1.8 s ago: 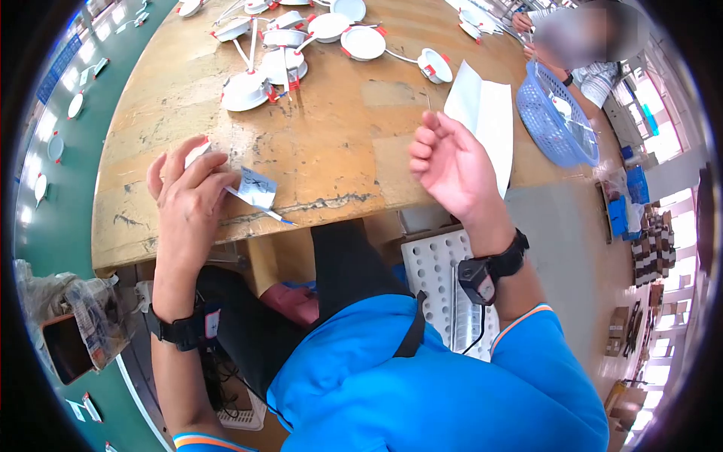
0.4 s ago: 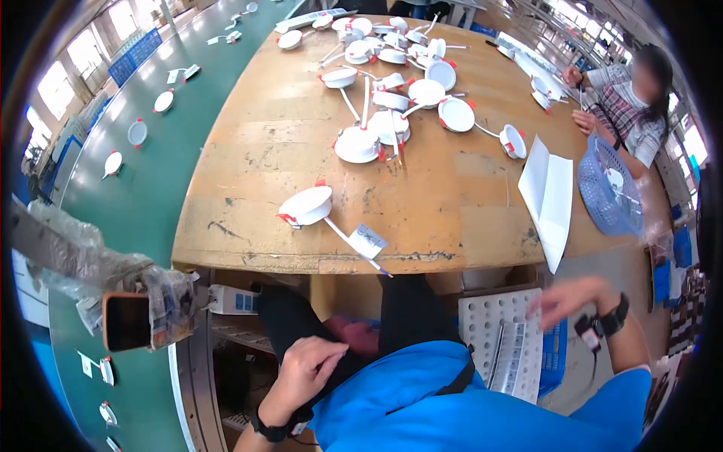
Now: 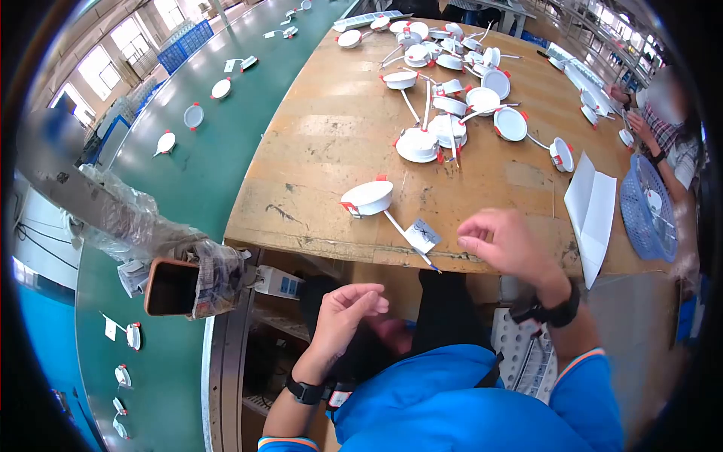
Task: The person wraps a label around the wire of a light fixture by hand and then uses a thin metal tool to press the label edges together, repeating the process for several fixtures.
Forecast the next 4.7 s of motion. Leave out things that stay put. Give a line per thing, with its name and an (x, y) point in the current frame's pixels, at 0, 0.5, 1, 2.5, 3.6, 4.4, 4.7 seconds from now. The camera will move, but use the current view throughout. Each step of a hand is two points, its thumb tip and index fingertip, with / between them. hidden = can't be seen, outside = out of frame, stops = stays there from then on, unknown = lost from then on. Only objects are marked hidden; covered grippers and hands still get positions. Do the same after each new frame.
white downlight with red clips and labelled wire: (367, 198) (369, 199) (363, 224) (390, 222) (410, 225) stops
left hand: (373, 293)/(382, 288) (397, 284)/(407, 278) (386, 313)/(406, 315) (384, 321)/(388, 320) (385, 320)/(389, 321) (388, 314)/(390, 318) (389, 314)/(392, 317)
right hand: (468, 241)/(467, 234) (436, 277)/(445, 274) (398, 322)/(404, 321) (397, 284)/(394, 277) (400, 287)/(403, 287) stops

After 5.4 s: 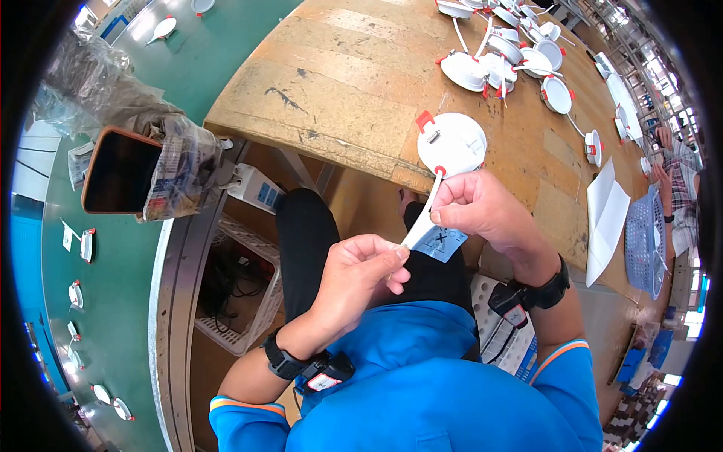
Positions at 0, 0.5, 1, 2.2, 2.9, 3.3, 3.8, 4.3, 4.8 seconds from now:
white downlight with red clips and labelled wire: (452, 145) (451, 142) (452, 138) (452, 133) (457, 135) (463, 142) (467, 247) (450, 274) (452, 274)
left hand: (404, 249)/(406, 254) (404, 248)/(408, 254) (412, 248)/(415, 252) (423, 246)/(426, 249) (420, 245)/(424, 248) (385, 214)/(384, 218) (358, 180)/(367, 139) (428, 203)/(432, 185) (409, 188)/(424, 181)
right hand: (437, 217)/(438, 223) (439, 215)/(436, 213) (451, 233)/(437, 244) (446, 225)/(434, 219) (445, 227)/(428, 224) (468, 178)/(458, 159) (469, 198)/(448, 197) (448, 226)/(430, 226) (445, 219)/(427, 213)

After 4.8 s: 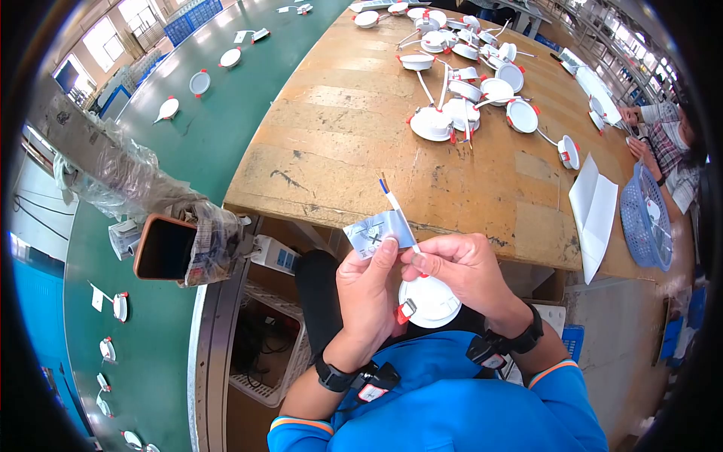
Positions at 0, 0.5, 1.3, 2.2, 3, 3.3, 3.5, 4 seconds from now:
white downlight with red clips and labelled wire: (429, 299) (431, 297) (431, 302) (421, 260) (426, 310) (414, 324) (414, 331) (422, 340)
left hand: (385, 242)/(397, 233) (387, 241)/(404, 235) (400, 242)/(411, 236) (426, 262)/(430, 256) (442, 286)/(446, 281) (435, 288)/(435, 291) (428, 291)/(434, 293) (438, 313)/(445, 306)
right hand: (415, 259)/(404, 257) (418, 257)/(406, 255) (420, 262)/(409, 264) (457, 278)/(461, 251) (464, 274)/(478, 276) (462, 283)/(474, 284) (460, 290)/(472, 291) (464, 289)/(470, 292)

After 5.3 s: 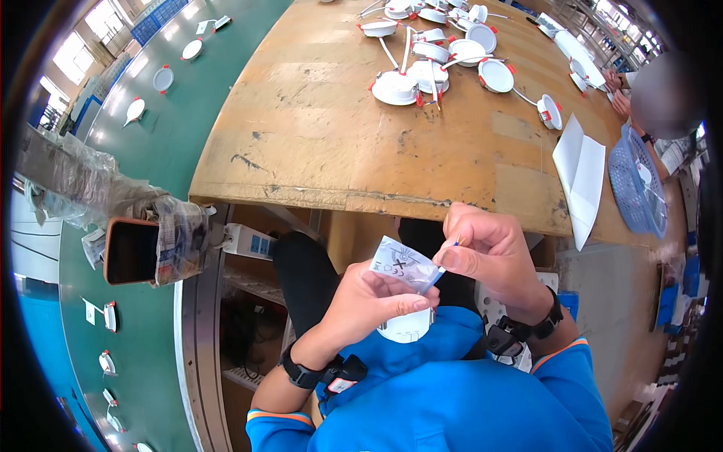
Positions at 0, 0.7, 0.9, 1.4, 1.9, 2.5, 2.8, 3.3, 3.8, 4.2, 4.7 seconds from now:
white downlight with red clips and labelled wire: (406, 322) (403, 294) (406, 299) (421, 298) (401, 290) (438, 241) (400, 182) (392, 182) (399, 184) (403, 187) (390, 215)
thin metal pin tool: (540, 158) (540, 158) (540, 158) (540, 158) (540, 158) (540, 158) (535, 159) (527, 160) (518, 161) (441, 173) (360, 184)
left hand: (425, 294)/(428, 275) (422, 266)/(417, 262) (417, 263)/(427, 269) (416, 270)/(420, 265) (385, 252)/(396, 248) (390, 222)/(386, 209) (324, 156)/(331, 162) (300, 162)/(317, 165) (307, 165)/(325, 174) (312, 166)/(332, 174) (307, 172)/(328, 173)
right hand: (442, 260)/(451, 264) (455, 225)/(454, 235) (451, 220)/(448, 233) (401, 207)/(407, 203) (402, 216)/(389, 205) (449, 202)/(440, 196) (553, 153)/(545, 143) (554, 163)/(554, 160) (532, 162)/(535, 158) (463, 181)/(465, 172) (392, 192)/(391, 180)

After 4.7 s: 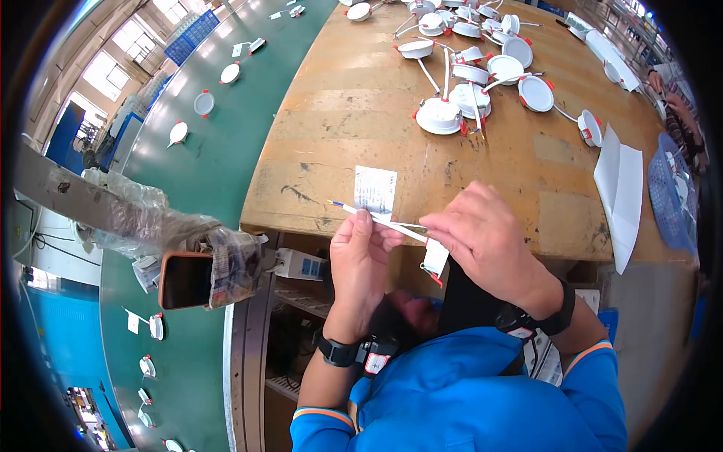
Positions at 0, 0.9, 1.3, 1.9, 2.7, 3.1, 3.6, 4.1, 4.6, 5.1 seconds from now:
white downlight with red clips and labelled wire: (436, 253) (448, 258) (452, 258) (449, 258) (450, 246) (453, 261) (445, 266) (431, 226) (450, 266) (450, 261)
thin metal pin tool: (408, 225) (426, 234) (431, 232) (431, 232) (437, 225) (438, 226) (431, 230) (440, 218) (490, 204) (486, 207)
left hand: (357, 213)/(378, 213) (369, 219)/(391, 224) (375, 219)/(396, 225) (375, 217)/(395, 224) (396, 209)/(410, 216) (407, 210)/(414, 215) (410, 216)/(414, 218) (369, 209)/(383, 209) (410, 212)/(420, 206) (419, 216)/(424, 214)
right hand: (439, 236)/(438, 226) (457, 245)/(461, 244) (461, 244)/(466, 242) (459, 243)/(465, 242) (453, 237)/(461, 232) (455, 239)/(462, 234) (442, 240)/(450, 237) (453, 236)/(456, 232) (467, 214)/(460, 184) (450, 206)/(447, 204)

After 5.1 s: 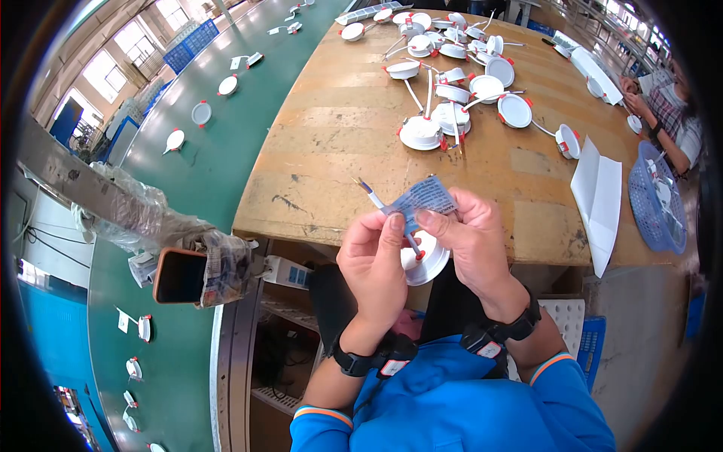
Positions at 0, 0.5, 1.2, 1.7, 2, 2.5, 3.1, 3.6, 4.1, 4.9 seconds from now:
white downlight with red clips and labelled wire: (423, 258) (420, 311) (410, 316) (357, 302) (353, 215) (353, 237) (352, 221) (355, 224) stops
thin metal pin tool: (455, 210) (465, 160) (449, 198) (445, 235) (455, 223) (440, 259) (441, 267) stops
left hand: (395, 217)/(400, 217) (374, 220)/(394, 221) (416, 274)/(424, 262) (401, 257)/(403, 263) (382, 190)/(383, 188) (408, 246)/(419, 252) (408, 243)/(417, 254) (412, 245)/(421, 256) (416, 247)/(423, 252) (418, 247)/(423, 252)
right hand: (421, 208)/(419, 207) (474, 181)/(461, 186) (431, 213)/(445, 233) (438, 240)/(452, 252) (442, 228)/(445, 248) (439, 264)/(437, 276) (457, 270)/(456, 271) stops

